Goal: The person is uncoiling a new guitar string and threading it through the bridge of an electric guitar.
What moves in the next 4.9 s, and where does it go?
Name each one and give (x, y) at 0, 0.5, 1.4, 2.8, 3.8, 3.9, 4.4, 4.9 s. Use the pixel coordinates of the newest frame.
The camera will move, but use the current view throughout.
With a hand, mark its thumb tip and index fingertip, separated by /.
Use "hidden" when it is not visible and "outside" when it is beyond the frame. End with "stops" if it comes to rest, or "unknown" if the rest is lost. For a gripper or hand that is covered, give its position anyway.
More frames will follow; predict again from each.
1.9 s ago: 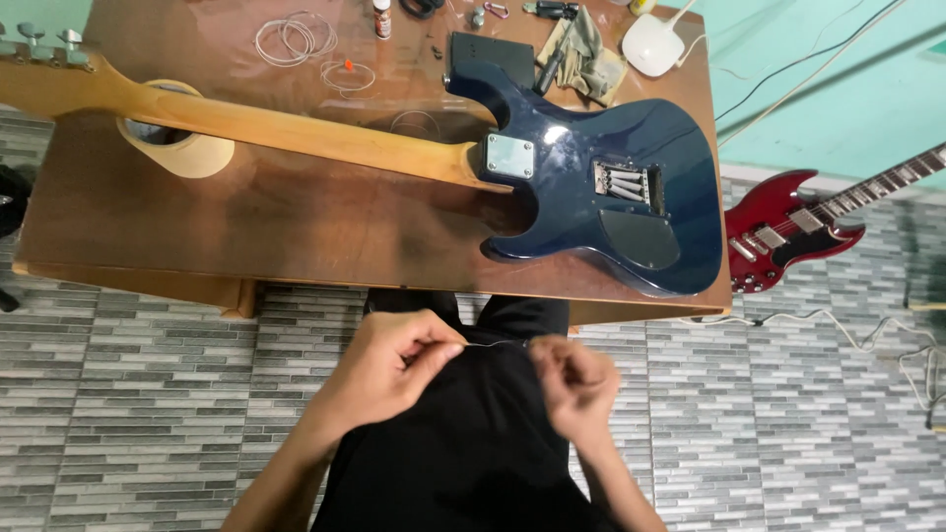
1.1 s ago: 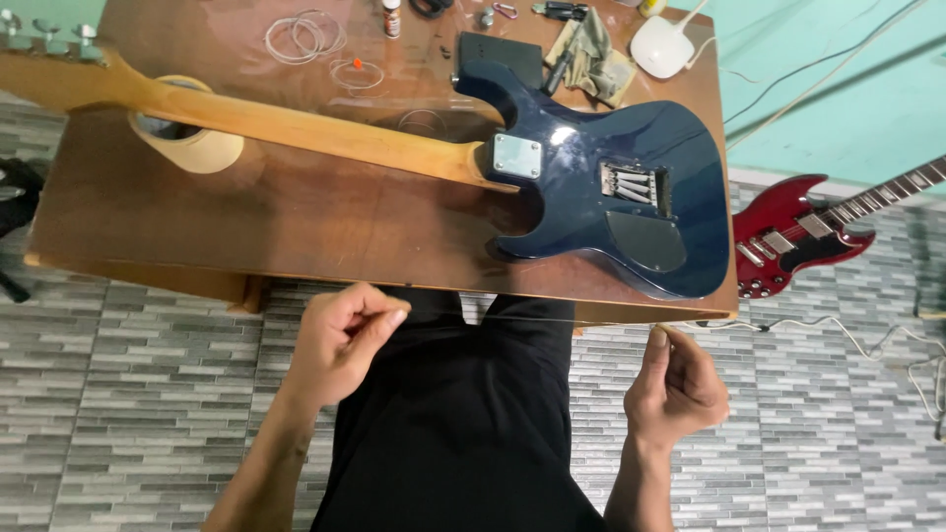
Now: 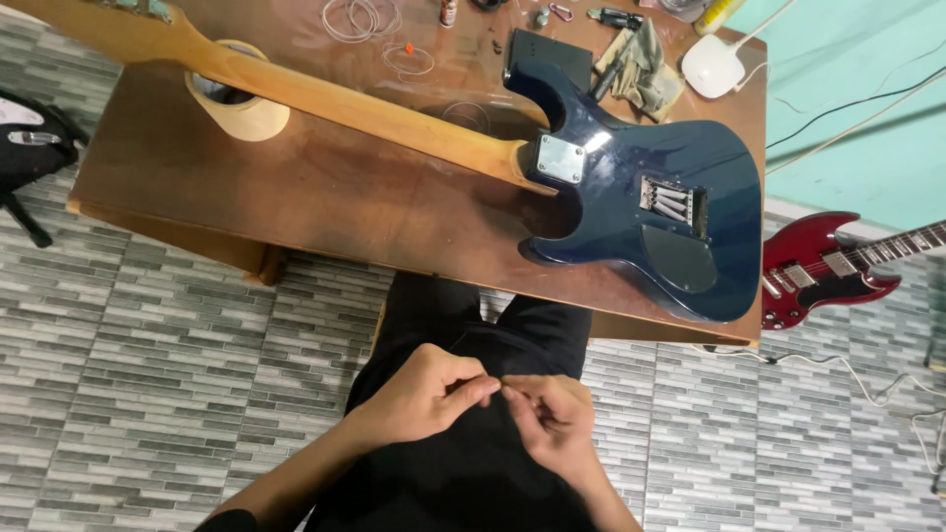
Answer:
thin metal guitar string: (501, 383) (529, 358) (524, 331) (525, 322) (526, 348) (526, 348) (528, 361) (529, 363)
left hand: (494, 382)/(475, 407) (471, 362)/(464, 378) (402, 321)/(411, 315) (519, 337)/(535, 305) (515, 349)/(511, 355) (518, 349)/(515, 352) (521, 367)/(515, 369) (517, 367)/(509, 372)
right hand: (511, 389)/(509, 391) (587, 370)/(585, 369) (643, 354)/(642, 357) (558, 345)/(553, 337) (529, 356)/(528, 362) (528, 358)/(526, 359) (531, 368)/(531, 366) (538, 374)/(539, 382)

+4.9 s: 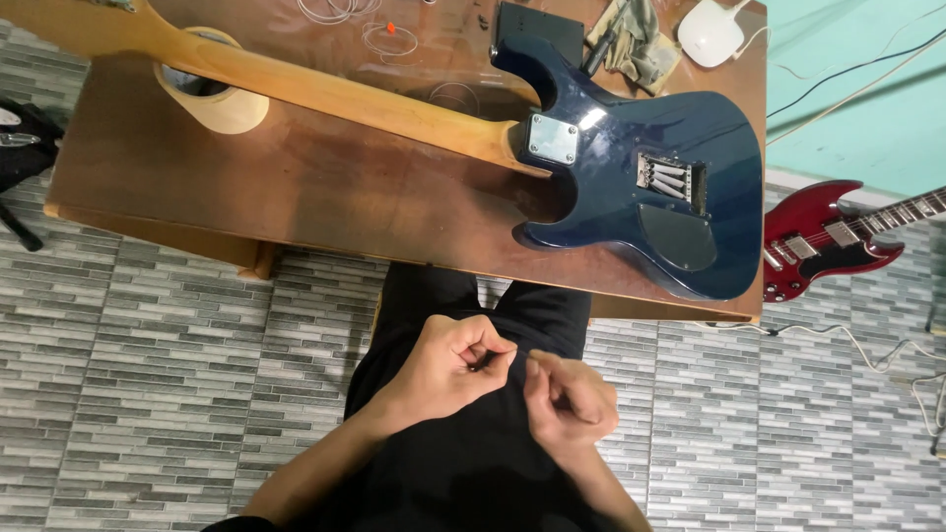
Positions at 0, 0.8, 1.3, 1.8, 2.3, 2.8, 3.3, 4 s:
thin metal guitar string: (523, 350) (525, 341) (526, 356) (531, 360) (529, 355) (532, 335) stops
left hand: (511, 354)/(503, 360) (513, 350)/(518, 345) (514, 346)/(514, 358) (518, 356)/(527, 361) (519, 347)/(521, 356) (522, 335)/(535, 330) (524, 332)/(539, 320) (514, 338)/(533, 328)
right hand: (532, 362)/(533, 369) (533, 351)/(534, 346) (536, 354)/(540, 354) (540, 363)/(540, 362) (542, 359)/(541, 357) (532, 337)/(523, 338) (535, 331)/(535, 326) (532, 339)/(530, 339)

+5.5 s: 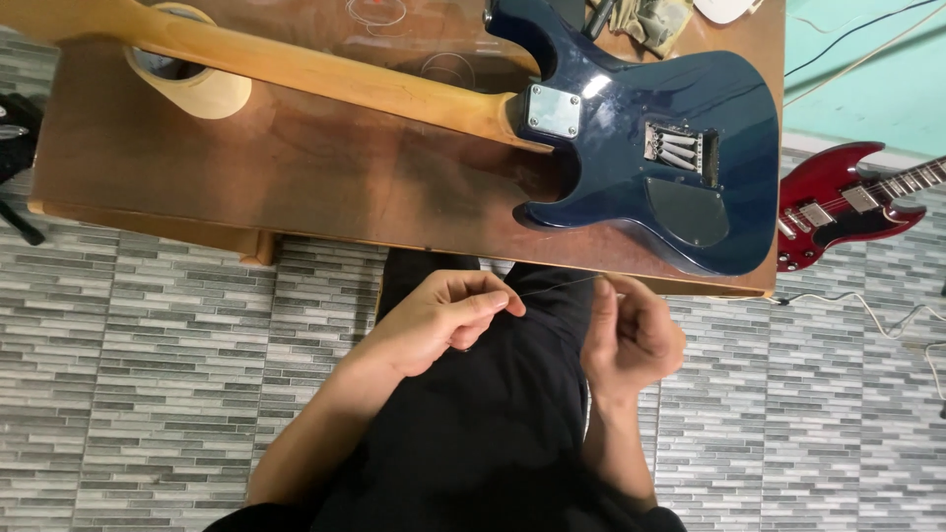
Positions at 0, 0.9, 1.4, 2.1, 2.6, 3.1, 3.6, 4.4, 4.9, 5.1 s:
thin metal guitar string: (559, 285) (558, 279) (533, 286) (513, 303) (521, 295) (532, 296) (524, 318) (521, 313) (530, 290) (530, 288)
left hand: (503, 299)/(514, 312) (477, 286)/(487, 297) (503, 290)/(515, 299) (504, 323)/(538, 300) (504, 300)/(487, 252) (522, 313)/(523, 295) (516, 317)/(511, 317) (509, 312)/(506, 312) (508, 297)/(497, 293) (531, 314)/(524, 295)
right hand: (607, 279)/(610, 275) (658, 272)/(660, 273) (561, 295)/(558, 269) (530, 299)/(521, 281) (541, 290)/(531, 287) (522, 296)/(514, 303) (535, 312)/(519, 320) (538, 312)/(530, 331) (558, 304)/(547, 322) (570, 312)/(558, 321)

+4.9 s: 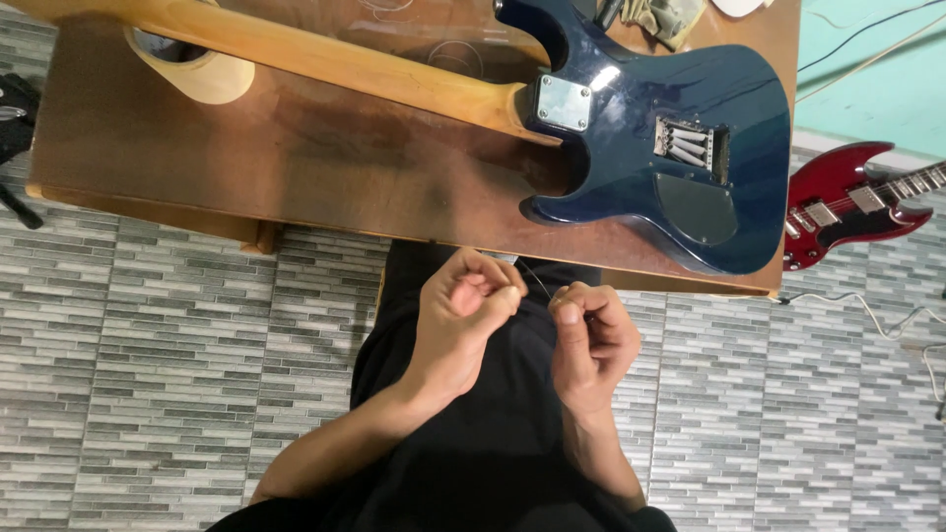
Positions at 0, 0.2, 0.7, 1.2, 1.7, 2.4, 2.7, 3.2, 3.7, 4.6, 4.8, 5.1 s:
thin metal guitar string: (540, 287) (540, 285) (547, 305) (558, 296) (551, 296) (537, 305) (530, 297) (538, 286) (548, 299) (537, 302) (538, 305) (541, 311)
left hand: (517, 294)/(506, 289) (541, 311)/(534, 291) (548, 310)/(543, 308) (545, 311)/(542, 292) (548, 301)/(551, 304) (524, 315)/(518, 316) (510, 305)/(508, 308) (521, 281)/(522, 288) (515, 300)/(529, 303) (527, 306)/(536, 307) (526, 305)/(541, 304) (524, 310)/(545, 311)
right hand: (568, 301)/(556, 319) (580, 311)/(568, 319) (569, 307)/(556, 314) (594, 296)/(578, 304) (575, 302)/(558, 309) (555, 309)/(556, 307) (546, 302)/(544, 305) (559, 286)/(553, 285) (586, 299)/(579, 307) (524, 309)/(531, 299) (539, 305)/(540, 306) (544, 311)/(540, 315)

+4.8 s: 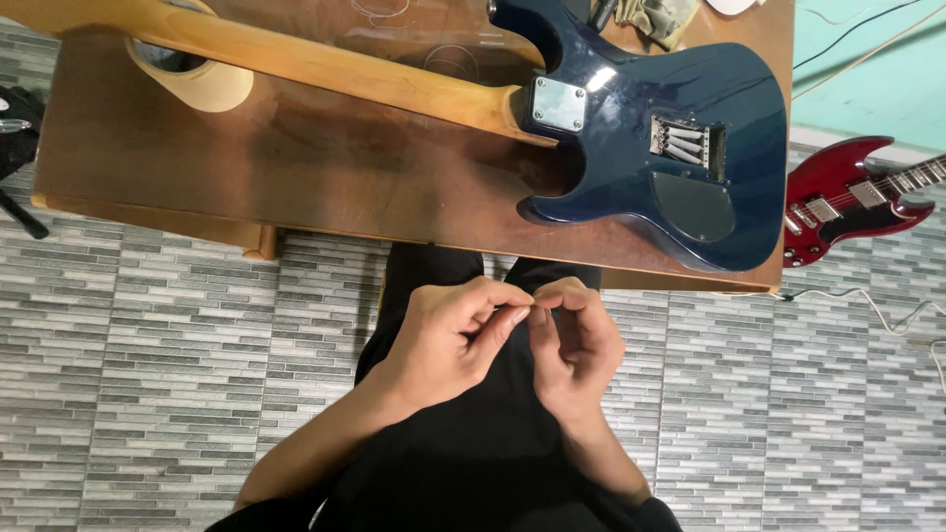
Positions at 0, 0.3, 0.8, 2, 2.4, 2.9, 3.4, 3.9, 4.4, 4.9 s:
thin metal guitar string: (532, 304) (535, 310) (533, 320) (547, 313) (537, 321) (544, 316) (544, 315) (537, 318) stops
left hand: (520, 305)/(535, 303) (518, 309)/(538, 310) (519, 318)/(530, 320) (535, 313)/(541, 314) (531, 319)/(534, 322) (536, 350)/(543, 312) (526, 317)/(536, 316) (521, 331)/(531, 315) (524, 317)/(525, 315) (525, 326)/(527, 325)
right hand: (534, 304)/(535, 305) (538, 310)/(535, 315) (546, 318)/(536, 327) (552, 321)/(554, 325) (550, 327)/(552, 331) (554, 324)/(558, 328) (550, 324)/(551, 324) (548, 320)/(550, 330) (551, 321)/(550, 325) (546, 324)/(548, 338)

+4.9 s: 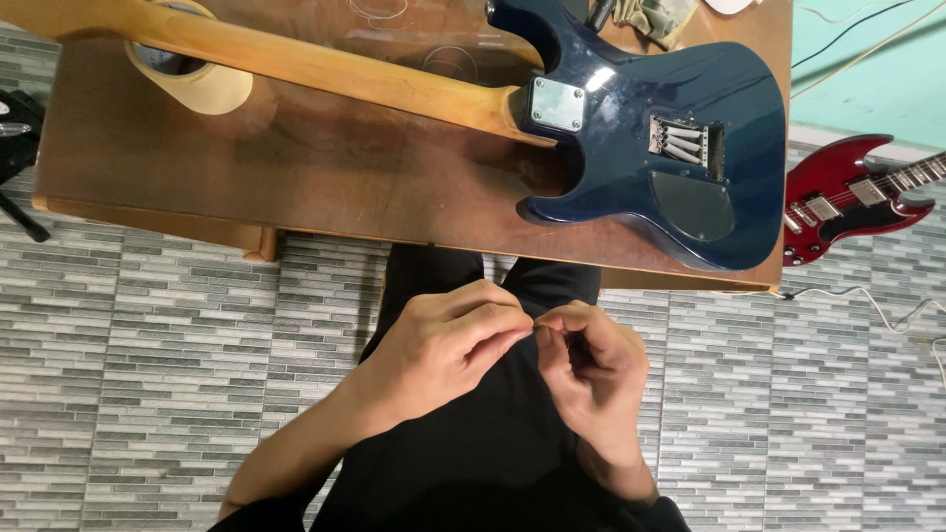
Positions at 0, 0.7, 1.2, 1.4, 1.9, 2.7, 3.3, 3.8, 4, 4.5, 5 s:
thin metal guitar string: (535, 325) (535, 325) (534, 333) (534, 341) (543, 341) (541, 344) (536, 349) (546, 350) (540, 350) (544, 347) (544, 339)
left hand: (523, 326)/(525, 326) (522, 335)/(527, 326) (527, 339)/(528, 341) (526, 346)/(527, 346) (534, 345)/(538, 341) (530, 348)/(532, 349) (531, 350)/(531, 350) (538, 356)/(528, 340) (537, 355)/(528, 341) (532, 350)/(516, 341) (510, 367)/(512, 339)
right hand: (545, 325)/(547, 339) (549, 329)/(545, 337) (543, 334)/(547, 343) (543, 337)/(548, 349) (551, 343)/(557, 351) (549, 346)/(552, 363) (545, 353)/(548, 367) (549, 350)/(555, 361) (547, 353)/(551, 357) (560, 349)/(560, 346) (562, 341)/(555, 330)

